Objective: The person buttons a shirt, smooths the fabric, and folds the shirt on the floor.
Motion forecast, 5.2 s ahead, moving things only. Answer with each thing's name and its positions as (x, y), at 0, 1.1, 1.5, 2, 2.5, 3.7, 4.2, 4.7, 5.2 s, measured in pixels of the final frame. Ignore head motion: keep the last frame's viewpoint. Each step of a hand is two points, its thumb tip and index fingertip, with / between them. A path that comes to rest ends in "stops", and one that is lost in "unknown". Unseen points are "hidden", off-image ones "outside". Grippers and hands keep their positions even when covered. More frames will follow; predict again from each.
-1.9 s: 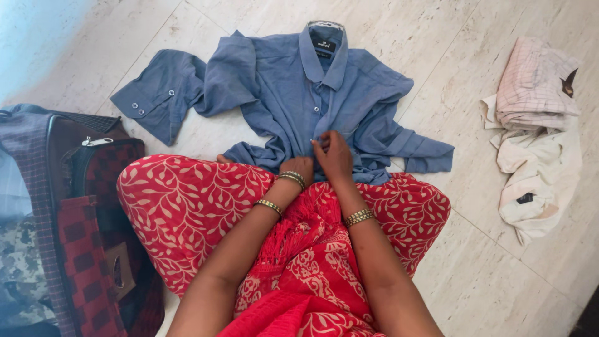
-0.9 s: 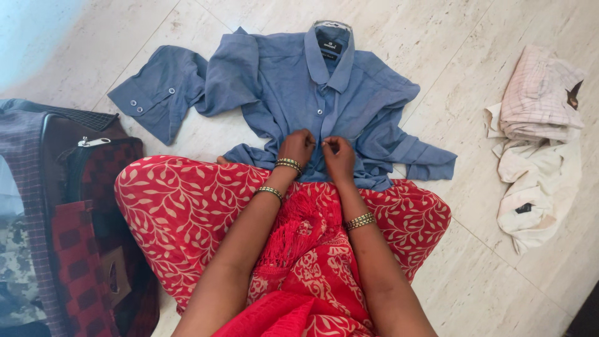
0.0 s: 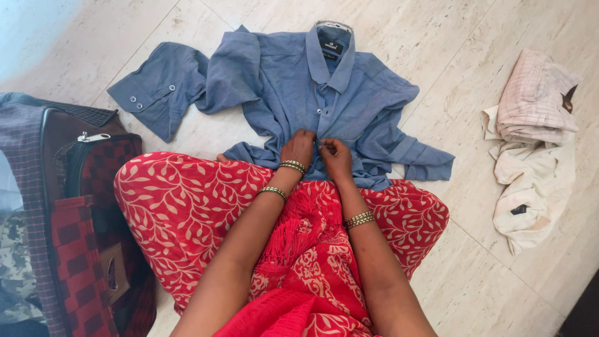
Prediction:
blue long-sleeved button-up shirt: (318, 116) (318, 116) (318, 116) (320, 116) (320, 124) (321, 122) (322, 122) (321, 121) (323, 135)
left hand: (311, 143)/(311, 139) (313, 139)/(313, 134) (311, 139)/(309, 131) (312, 141)/(311, 130) (316, 151)/(316, 147) (319, 135)/(319, 131) (318, 132)/(316, 126) (279, 86)/(267, 60) (227, 76)/(214, 65)
right hand: (320, 146)/(321, 143) (318, 144)/(320, 142) (317, 146)/(319, 142) (320, 145)/(321, 143) (324, 147)/(334, 138) (327, 138)/(335, 126) (324, 138)/(332, 129) (320, 148)/(323, 141) (277, 187)/(270, 166)

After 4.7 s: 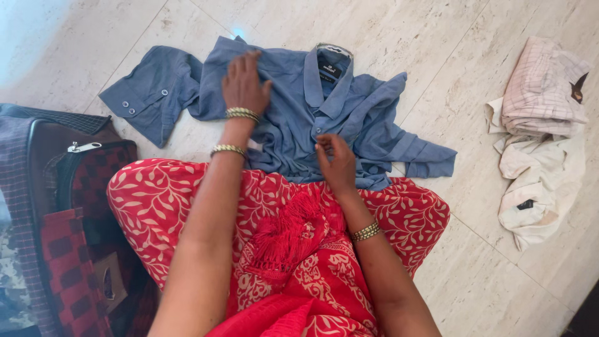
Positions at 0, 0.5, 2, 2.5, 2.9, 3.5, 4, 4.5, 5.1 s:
blue long-sleeved button-up shirt: (315, 120) (319, 134) (408, 60) (357, 83) (348, 82) (347, 78) (348, 66) (328, 90) (342, 72)
left hand: (272, 85)/(258, 59) (219, 76)/(206, 66) outside (297, 114)/(294, 80) (279, 111)/(255, 75) (315, 62)/(306, 31) (320, 49)/(306, 18) outside unknown
right hand: (315, 147)/(318, 140) (273, 188)/(266, 166) (598, 29)/outside (393, 143)/(413, 125) (429, 153)/(456, 144) (406, 97)/(422, 79) (503, 43)/(506, 38) (460, 38)/(471, 33) (470, 15)/outside

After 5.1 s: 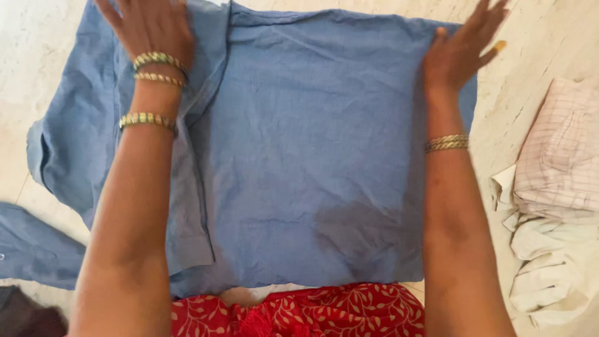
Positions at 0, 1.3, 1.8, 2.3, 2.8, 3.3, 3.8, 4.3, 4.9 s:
blue long-sleeved button-up shirt: (276, 145) (283, 128) (283, 128) (283, 128) (283, 121) (282, 118) (288, 127) stops
right hand: (433, 33)/outside (398, 110)/(437, 86) (400, 108)/(437, 83) (332, 179)/(358, 148) (441, 198)/(451, 198) (434, 209)/(450, 208) (303, 192)/(326, 159) (423, 146)/(462, 137) (328, 155)/(354, 124)

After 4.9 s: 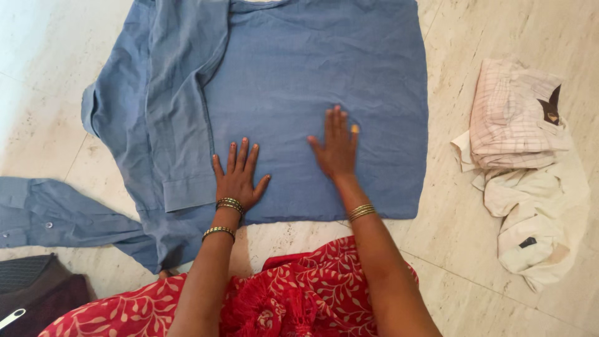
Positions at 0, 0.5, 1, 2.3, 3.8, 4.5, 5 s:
blue long-sleeved button-up shirt: (271, 112) (271, 112) (271, 112) (244, 126) (233, 117) (242, 114) (272, 120)
left hand: (268, 175)/(255, 144) (273, 173)/(259, 143) (271, 168)/(255, 138) (160, 230)/(144, 214) (171, 243)/(161, 217) (139, 236)/(136, 230) (171, 282)/(137, 249)
right hand: (309, 140)/(330, 113) (304, 157)/(324, 131) (376, 150)/(406, 143) (255, 196)/(253, 186) (256, 187)/(250, 164) (393, 170)/(403, 180) (415, 178)/(428, 172)

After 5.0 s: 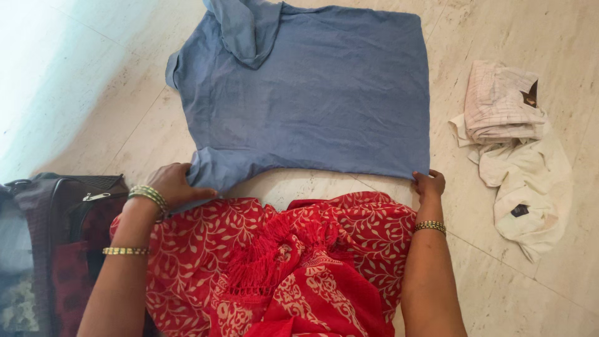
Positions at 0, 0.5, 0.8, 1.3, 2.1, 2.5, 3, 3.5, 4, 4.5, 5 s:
blue long-sleeved button-up shirt: (301, 96) (305, 106) (304, 114) (305, 95) (301, 81) (280, 85) (287, 97) (286, 93) (273, 95) (286, 98) (278, 99)
left hand: (212, 191)/(191, 170) (223, 220)/(214, 210) (227, 226)/(214, 218) (199, 78)/(202, 87) (229, 45)/(228, 56) (216, 71)/(211, 68) (203, 118)/(196, 119) (211, 137)/(198, 129) (198, 145)/(198, 139) (221, 118)/(209, 118) (217, 117)/(211, 107)
right hand: (414, 172)/(426, 170) (418, 184)/(429, 181) (425, 192)/(434, 189) (448, 133)/(445, 131) (298, 133)/(301, 122) (289, 54)/(283, 52) (323, 108)/(332, 99) (249, 62)/(271, 53) (263, 30)/(265, 26) (318, 74)/(338, 46) (325, 67)/(334, 58)

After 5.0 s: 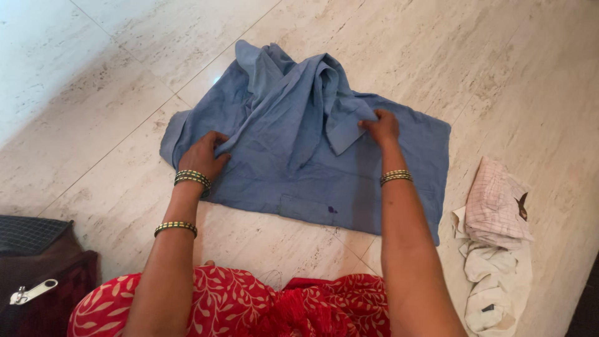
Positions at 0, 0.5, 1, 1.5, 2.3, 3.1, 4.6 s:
blue long-sleeved button-up shirt: (309, 152) (311, 161) (331, 158) (343, 157) (337, 157) (360, 170) (360, 170)
left hand: (229, 156)/(224, 140) (222, 154)/(218, 146) (220, 154)/(221, 150) (218, 162)/(224, 159) (215, 171)/(222, 168) (281, 159)/(290, 146) (307, 207)/(310, 180)
right hand: (362, 122)/(373, 115) (520, 148)/(517, 140) (446, 227)/(445, 224) (450, 232)/(454, 222) (456, 217)/(454, 205) (414, 196)/(426, 186) (386, 221)/(408, 204)

